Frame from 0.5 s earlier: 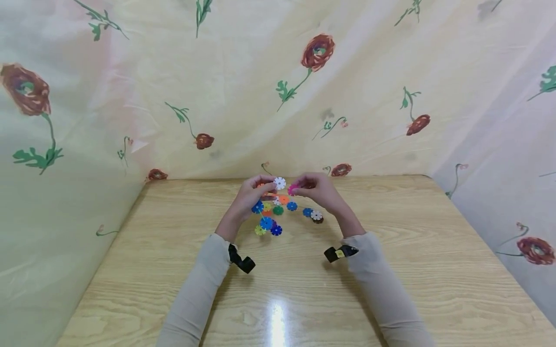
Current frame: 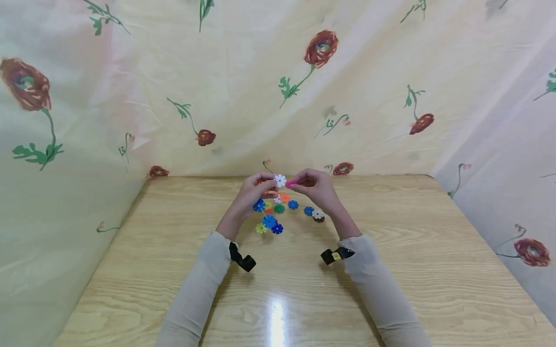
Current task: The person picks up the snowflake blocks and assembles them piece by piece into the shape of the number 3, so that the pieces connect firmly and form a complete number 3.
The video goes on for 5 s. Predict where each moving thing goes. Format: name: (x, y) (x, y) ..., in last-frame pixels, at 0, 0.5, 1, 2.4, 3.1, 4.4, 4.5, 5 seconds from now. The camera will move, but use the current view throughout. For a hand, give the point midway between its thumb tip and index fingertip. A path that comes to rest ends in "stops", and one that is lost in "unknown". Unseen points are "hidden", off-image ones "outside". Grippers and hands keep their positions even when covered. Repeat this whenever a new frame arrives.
right hand: (300, 184) (299, 184) (298, 183) (296, 182) (296, 181) (325, 217) stops

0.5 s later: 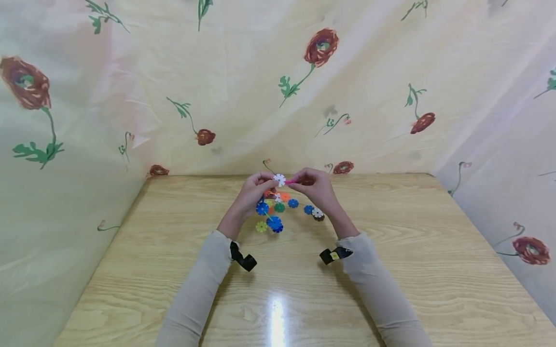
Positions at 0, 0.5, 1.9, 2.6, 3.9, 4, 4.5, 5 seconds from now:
white snowflake block: (317, 212) (317, 212) hidden hidden (317, 214) (317, 214) (317, 213) (308, 204)
right hand: (299, 183) (298, 183) (296, 182) (296, 181) (325, 216) (325, 216) (325, 215) (317, 203)

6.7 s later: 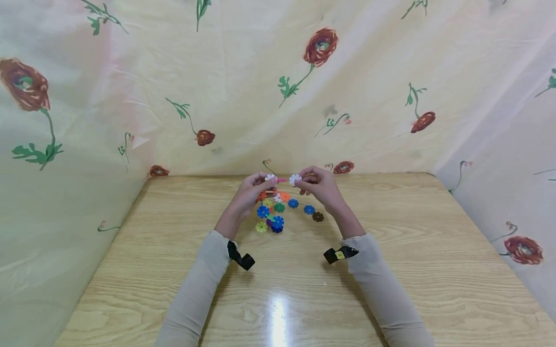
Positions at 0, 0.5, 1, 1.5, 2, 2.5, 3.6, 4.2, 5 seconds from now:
white snowflake block: (270, 178) (271, 179) (273, 180) (274, 181) (274, 181) (273, 179) (273, 179) (276, 180) (275, 193)

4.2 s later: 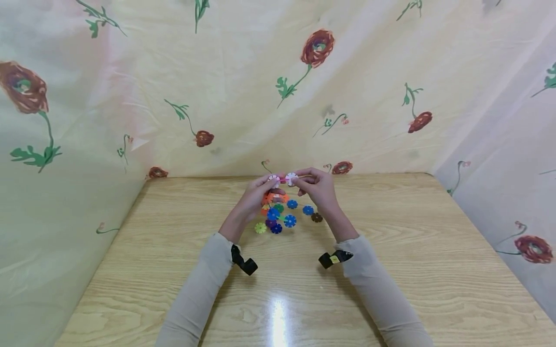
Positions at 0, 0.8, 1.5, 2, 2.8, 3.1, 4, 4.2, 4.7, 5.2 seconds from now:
white snowflake block: (275, 180) (274, 193) (269, 195) (268, 193) (269, 194) (268, 193) (267, 194) (267, 193) (267, 195) (266, 199)
pink snowflake block: (283, 179) (282, 186) (278, 188) (275, 185) (276, 186) (275, 186) hidden hidden hidden (272, 193)
white snowflake block: (291, 179) (288, 182) (284, 180) (282, 178) (282, 180) (281, 180) (281, 180) (280, 180) (280, 180) (278, 184)
brown snowflake block: (317, 217) (317, 217) (317, 217) (317, 217) (315, 216) (313, 217) (292, 184) (290, 182) stops
right hand: (302, 176) (301, 179) (303, 176) (318, 196) (324, 216) (324, 218) (304, 183) (301, 181) (299, 181) (295, 184)

